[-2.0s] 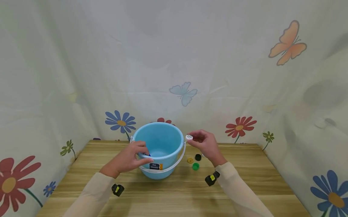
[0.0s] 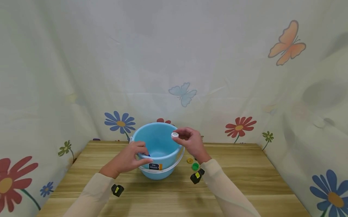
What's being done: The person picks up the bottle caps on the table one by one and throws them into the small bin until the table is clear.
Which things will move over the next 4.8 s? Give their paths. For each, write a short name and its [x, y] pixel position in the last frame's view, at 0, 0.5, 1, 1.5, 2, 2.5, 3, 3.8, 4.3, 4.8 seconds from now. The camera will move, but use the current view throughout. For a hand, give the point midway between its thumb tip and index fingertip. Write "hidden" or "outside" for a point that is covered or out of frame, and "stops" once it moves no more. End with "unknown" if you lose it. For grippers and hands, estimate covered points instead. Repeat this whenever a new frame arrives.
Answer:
right hand: [171, 134] [170, 133] [168, 132] [168, 132] [167, 132] [169, 131] [173, 132] [180, 135] [185, 139] [188, 144]

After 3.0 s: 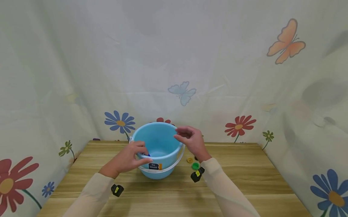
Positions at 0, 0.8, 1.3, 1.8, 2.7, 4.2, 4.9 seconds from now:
right hand: [172, 132] [180, 134] [184, 138] [188, 143] [190, 147] [191, 156] [190, 160]

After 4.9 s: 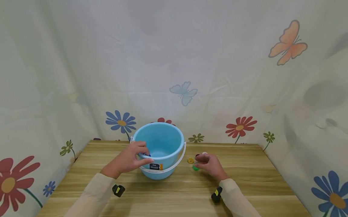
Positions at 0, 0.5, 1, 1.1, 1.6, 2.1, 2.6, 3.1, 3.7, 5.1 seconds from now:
green bottle cap: [195, 168] [195, 166] [196, 166] [195, 166] [196, 166] [195, 167] [196, 167] [196, 167] [196, 165] [194, 151]
right hand: [191, 160] [191, 162] [191, 163] [191, 163] [190, 164] [190, 165] [191, 165] [191, 164] [191, 164] [188, 149]

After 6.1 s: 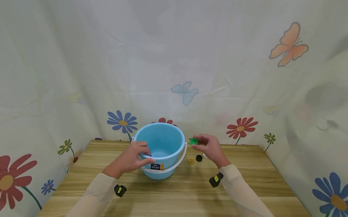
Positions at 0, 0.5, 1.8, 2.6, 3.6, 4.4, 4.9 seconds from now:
green bottle cap: [194, 142] [191, 138] [181, 136] [176, 134] [174, 133] [172, 133] [167, 154]
right hand: [188, 141] [186, 138] [175, 136] [172, 133] stops

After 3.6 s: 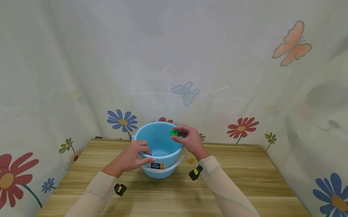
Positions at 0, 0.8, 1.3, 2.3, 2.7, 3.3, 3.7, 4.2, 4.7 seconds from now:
green bottle cap: [174, 133] [172, 133] [167, 154] stops
right hand: [169, 132] [168, 132] [170, 131] [182, 135] [187, 136] [195, 137] [199, 139] [201, 141] [203, 145]

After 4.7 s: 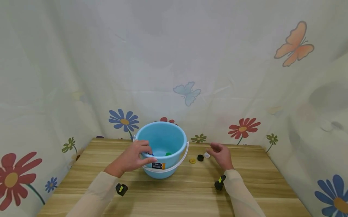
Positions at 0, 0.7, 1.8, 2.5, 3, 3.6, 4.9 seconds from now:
right hand: [204, 146] [203, 149] [202, 153] [202, 153] [202, 153] [202, 154] [203, 148]

